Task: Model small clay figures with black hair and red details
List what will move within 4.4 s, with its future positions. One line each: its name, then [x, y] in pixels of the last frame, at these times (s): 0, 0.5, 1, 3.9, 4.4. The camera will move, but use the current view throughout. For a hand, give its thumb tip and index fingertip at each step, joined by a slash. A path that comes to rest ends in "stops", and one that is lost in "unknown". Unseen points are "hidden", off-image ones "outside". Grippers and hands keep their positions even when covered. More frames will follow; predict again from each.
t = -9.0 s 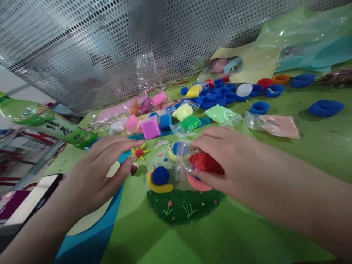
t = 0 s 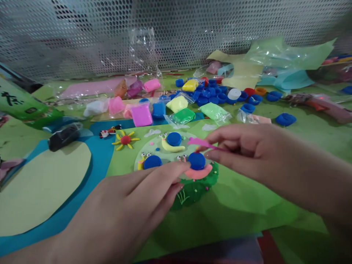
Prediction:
pink plastic sculpting tool: [208, 145] [227, 143] [217, 148] [210, 190] [198, 200]
left hand: [172, 186]/[183, 168] [174, 207]/[181, 202] unknown
right hand: [199, 158]/[199, 163] [210, 148]/[212, 155] [196, 162]/[189, 160] [197, 189]/[200, 202] [194, 202]/[191, 213]

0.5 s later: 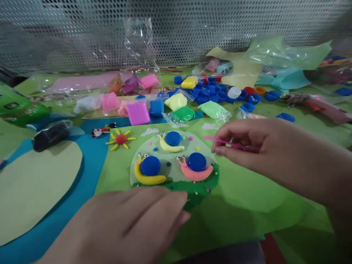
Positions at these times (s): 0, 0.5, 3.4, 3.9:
pink plastic sculpting tool: [230, 144] [220, 149] [214, 194] [200, 204]
right hand: [213, 149]/[214, 155] [197, 164]/[190, 162] [199, 192]/[203, 207] [195, 205]/[193, 219]

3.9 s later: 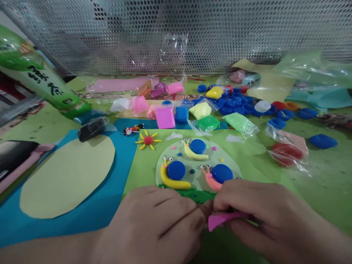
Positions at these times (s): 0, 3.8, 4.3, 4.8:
pink plastic sculpting tool: [230, 217] [277, 168] [263, 189] [269, 187]
small piece of red clay: hidden hidden [184, 180] [169, 178]
right hand: [223, 217]/[224, 231] [229, 184]/[239, 192] [225, 190]/[234, 193] unknown

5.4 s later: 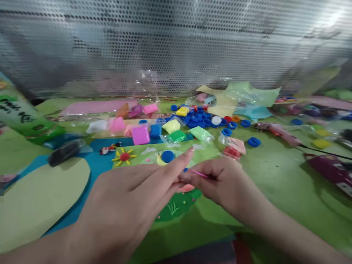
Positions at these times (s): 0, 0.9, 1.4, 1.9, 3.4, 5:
pink plastic sculpting tool: [199, 174] [222, 168] [222, 168] [222, 168] hidden hidden
blue bottle cap: [227, 132] [227, 125] [227, 121] [203, 154] hidden hidden
right hand: [175, 177]/[181, 194] [223, 127]/[226, 122] [222, 118]/[217, 119] [200, 152]/[197, 154] [290, 93]/[240, 75] unknown

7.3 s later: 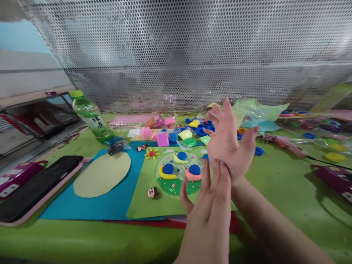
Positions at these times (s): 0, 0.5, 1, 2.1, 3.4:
clay figure head with black hair: [153, 192] [153, 192] [153, 192] hidden [146, 183]
small piece of red clay: hidden hidden [216, 161] [161, 165] [165, 183]
left hand: [189, 164]/[207, 148] [204, 161]/[212, 147] [210, 165]/[207, 154] [160, 163]/[150, 152] [149, 190]/[152, 176]
right hand: [250, 120]/[219, 97] [240, 114]/[213, 97] [237, 119]/[199, 114] [158, 167]/[156, 166] [165, 182]/[166, 186]

